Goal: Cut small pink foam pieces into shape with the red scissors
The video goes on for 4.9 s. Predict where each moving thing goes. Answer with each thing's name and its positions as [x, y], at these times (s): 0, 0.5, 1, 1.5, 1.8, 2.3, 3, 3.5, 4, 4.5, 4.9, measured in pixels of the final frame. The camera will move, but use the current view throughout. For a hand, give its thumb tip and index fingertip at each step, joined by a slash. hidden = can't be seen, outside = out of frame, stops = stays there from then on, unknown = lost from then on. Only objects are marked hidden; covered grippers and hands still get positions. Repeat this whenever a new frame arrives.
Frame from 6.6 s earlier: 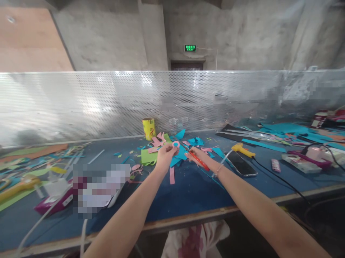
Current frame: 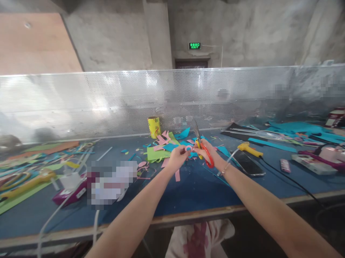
red-handled scissors: [203, 148] [201, 147] [200, 153] stops
small pink foam ring piece: [189, 149] [190, 151] [181, 143] [180, 142] stops
left hand: [191, 151]/[188, 155] [191, 152]/[188, 157] [185, 143]/[182, 146] [183, 142]/[179, 144] [183, 142]/[179, 144] [183, 143]/[180, 145] [181, 141]/[178, 144] stops
right hand: [191, 149]/[197, 147] [193, 150]/[197, 147] [190, 154]/[196, 152] [189, 155]/[195, 158] [189, 155]/[195, 160] [188, 156]/[195, 160] [188, 157]/[194, 158] [189, 156]/[194, 159] [189, 154]/[195, 162] stops

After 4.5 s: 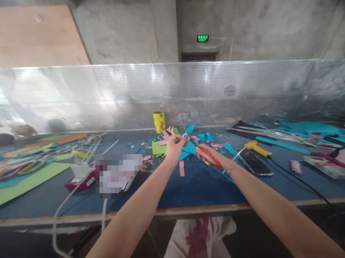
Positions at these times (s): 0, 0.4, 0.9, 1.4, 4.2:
right hand: [193, 149]/[200, 157] [193, 149]/[200, 156] [193, 149]/[200, 157] [193, 149]/[200, 156] [192, 147]/[198, 148]

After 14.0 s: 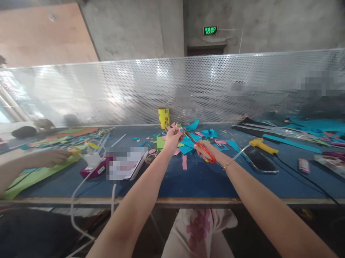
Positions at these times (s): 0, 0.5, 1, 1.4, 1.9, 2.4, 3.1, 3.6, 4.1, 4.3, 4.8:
red-handled scissors: [200, 145] [200, 146] [200, 145] [200, 145] [200, 145] [200, 145] [200, 145] [204, 146] [202, 141] [203, 140] [204, 139]
small pink foam ring piece: [182, 130] [182, 130] [184, 128] [184, 128] [185, 128] [185, 128] [185, 129] [182, 127] [191, 134] [193, 136] [194, 138]
left hand: [186, 131]/[182, 133] [184, 130]/[182, 132] [185, 130]/[182, 133] [185, 130]/[182, 132] [185, 131]/[181, 131] [185, 131]/[181, 131] [184, 131]/[181, 132] [182, 128]/[179, 131] [192, 137]/[187, 136] [194, 139]/[191, 138] [196, 141]/[192, 140]
right hand: [193, 147]/[198, 150] [192, 147]/[198, 151] [192, 144]/[199, 151] [192, 144]/[199, 150] [191, 145]/[199, 151] [192, 145]/[198, 151] [192, 147]/[198, 151] [197, 138]/[198, 148] [193, 145]/[197, 144] [193, 142]/[197, 141] [194, 141]/[199, 141]

